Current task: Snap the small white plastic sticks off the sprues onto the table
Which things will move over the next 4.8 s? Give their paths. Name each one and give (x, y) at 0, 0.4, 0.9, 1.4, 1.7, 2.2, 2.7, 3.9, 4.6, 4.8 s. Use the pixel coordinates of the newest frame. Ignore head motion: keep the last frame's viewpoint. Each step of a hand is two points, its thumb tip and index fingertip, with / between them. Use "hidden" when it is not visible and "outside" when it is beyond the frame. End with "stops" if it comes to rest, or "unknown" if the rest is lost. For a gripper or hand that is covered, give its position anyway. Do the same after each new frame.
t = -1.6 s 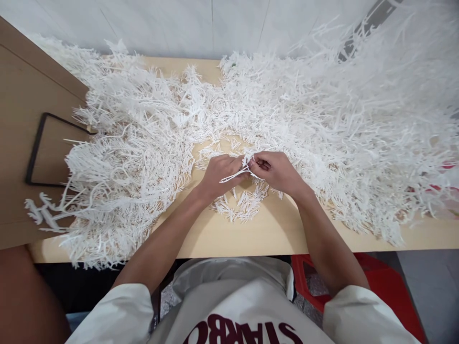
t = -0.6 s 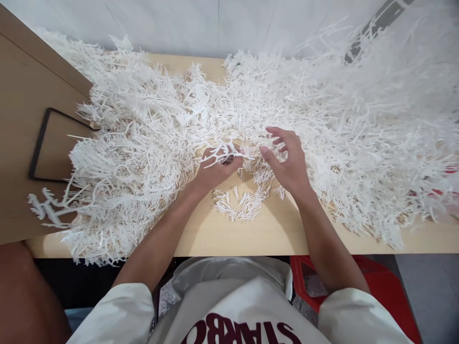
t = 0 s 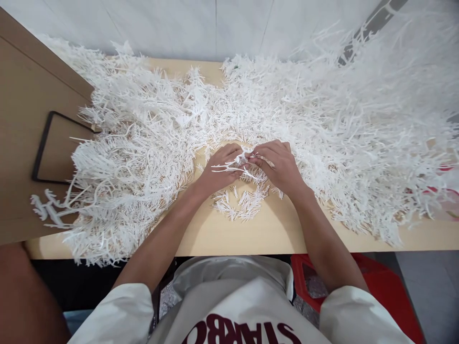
white plastic branched sprue: (240, 162) (241, 166) (237, 165) (236, 161) (230, 155) (235, 159) (230, 153) (233, 158) (233, 157) (227, 149)
left hand: (247, 165)/(248, 160) (243, 164)/(242, 163) (239, 161)/(237, 165) (236, 156)/(237, 157) (237, 153)/(237, 156) (239, 155)/(236, 157) (233, 144)/(228, 154) (237, 153)/(234, 156) (240, 149)/(236, 158) (235, 142)/(234, 150)
right hand: (253, 160)/(250, 158) (253, 160)/(257, 166) (248, 167)/(251, 173) (266, 144)/(262, 138) (258, 148)/(255, 144) (245, 160)/(248, 162) (253, 160)/(252, 161) (245, 166)/(254, 179) (246, 168)/(254, 180) (246, 163)/(250, 171)

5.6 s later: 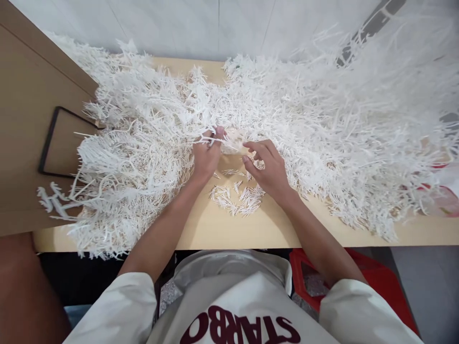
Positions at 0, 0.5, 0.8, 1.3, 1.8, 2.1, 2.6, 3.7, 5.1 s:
white plastic branched sprue: (224, 141) (229, 149) (211, 134) (231, 148) (242, 156) (244, 150) (243, 160) (243, 160) (242, 167)
left hand: (219, 126)/(222, 135) (238, 138)/(230, 148) (220, 125)/(219, 135) (242, 143)/(242, 139) (261, 153)/(246, 154) (247, 149)/(243, 141) (257, 154)/(250, 150) (259, 156)/(247, 162) (255, 156)/(255, 162)
right hand: (245, 159)/(242, 149) (237, 166)/(247, 178) (229, 183)/(228, 184) (242, 157)/(239, 152) (262, 152)/(255, 148) (258, 153)/(252, 141) (253, 150)/(256, 142) (253, 148)/(254, 146) (255, 146)/(255, 156)

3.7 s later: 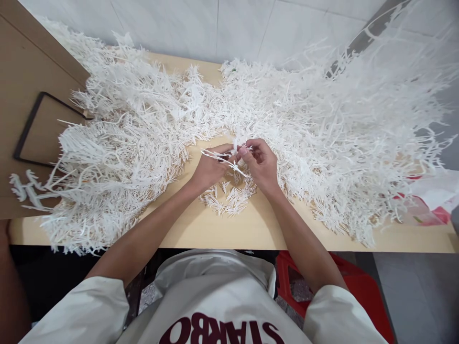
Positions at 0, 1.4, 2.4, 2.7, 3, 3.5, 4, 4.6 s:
white plastic branched sprue: (231, 160) (229, 166) (221, 159) (225, 156) (227, 159) (234, 170) (235, 169) (235, 163)
left hand: (246, 156)/(235, 162) (242, 156)/(242, 163) (233, 144)/(229, 152) (236, 145)/(232, 147) (239, 150)/(233, 154) (237, 162)/(234, 167) (240, 165)/(235, 170) (237, 160)/(234, 164)
right hand: (241, 148)/(243, 147) (243, 146)/(243, 156) (251, 142)/(247, 141) (262, 136)/(258, 137) (256, 139)/(249, 142) (240, 158)/(244, 166) (242, 166)/(252, 176) (244, 174)/(255, 186)

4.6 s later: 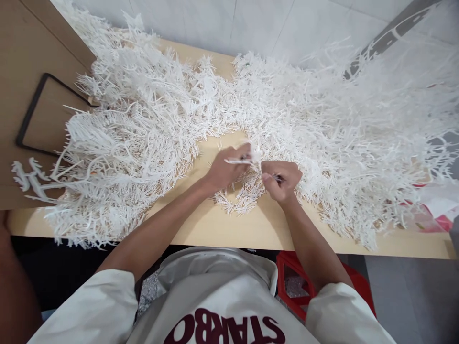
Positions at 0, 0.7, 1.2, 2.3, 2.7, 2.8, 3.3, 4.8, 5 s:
white plastic branched sprue: (248, 161) (246, 161) (243, 160) (244, 163) (244, 162) (244, 161) (229, 146) (233, 151) (233, 150)
left hand: (250, 159)/(246, 163) (248, 155)/(237, 160) (245, 156)/(247, 159) (252, 157)/(241, 162) (253, 161)/(239, 163) (252, 160)/(239, 163) (244, 140)/(237, 151) (250, 147)/(233, 158) (249, 148)/(232, 159)
right hand: (259, 174)/(269, 187) (251, 154)/(253, 159) (253, 170)/(261, 182) (251, 160)/(252, 162) (248, 164)/(251, 169) (249, 164)/(250, 169) (252, 165)/(249, 162) (241, 161)/(245, 172) (243, 161)/(247, 172)

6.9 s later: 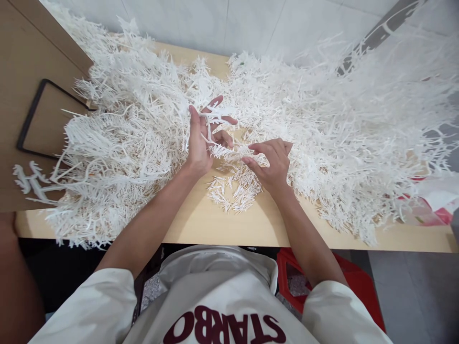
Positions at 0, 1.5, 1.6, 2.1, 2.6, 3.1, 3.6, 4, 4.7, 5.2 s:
white plastic branched sprue: (218, 136) (209, 127) (206, 122) (228, 124) (221, 140) (225, 142) (232, 147) (247, 148) (259, 159) (234, 157)
left hand: (194, 104)/(223, 97) (176, 95)/(206, 102) (184, 97)/(202, 102) (227, 119)/(241, 143) (245, 138)/(245, 139) (249, 143)/(248, 146) (246, 146)/(250, 144) (259, 167)/(254, 166) (249, 149)/(246, 152) (231, 126)/(233, 132)
right hand: (242, 159)/(248, 149) (237, 176)/(236, 172) (240, 175)/(245, 165) (260, 158)/(268, 145) (251, 154)/(247, 143) (255, 156)/(244, 149) (251, 154)/(252, 146) (267, 148)/(264, 133) (278, 136)/(269, 130) (263, 155)/(249, 151)

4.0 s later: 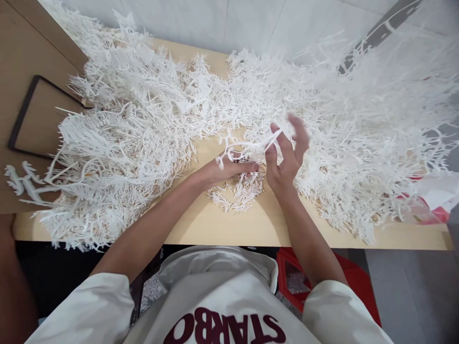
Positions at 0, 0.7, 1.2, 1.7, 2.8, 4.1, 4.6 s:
white plastic branched sprue: (247, 147) (260, 159) (234, 157) (238, 158) (238, 159) (238, 159) (222, 146)
left hand: (260, 167)/(255, 166) (250, 148)/(247, 151) (232, 125)/(234, 131) (247, 139)/(243, 142) (251, 146)/(236, 153) (250, 143)/(241, 152) (231, 122)/(225, 135)
right hand: (268, 147)/(266, 132) (279, 136)/(270, 129) (264, 155)/(250, 151) (251, 155)/(252, 160) (245, 151)/(245, 149) (240, 154)/(241, 161) (232, 169)/(232, 175)

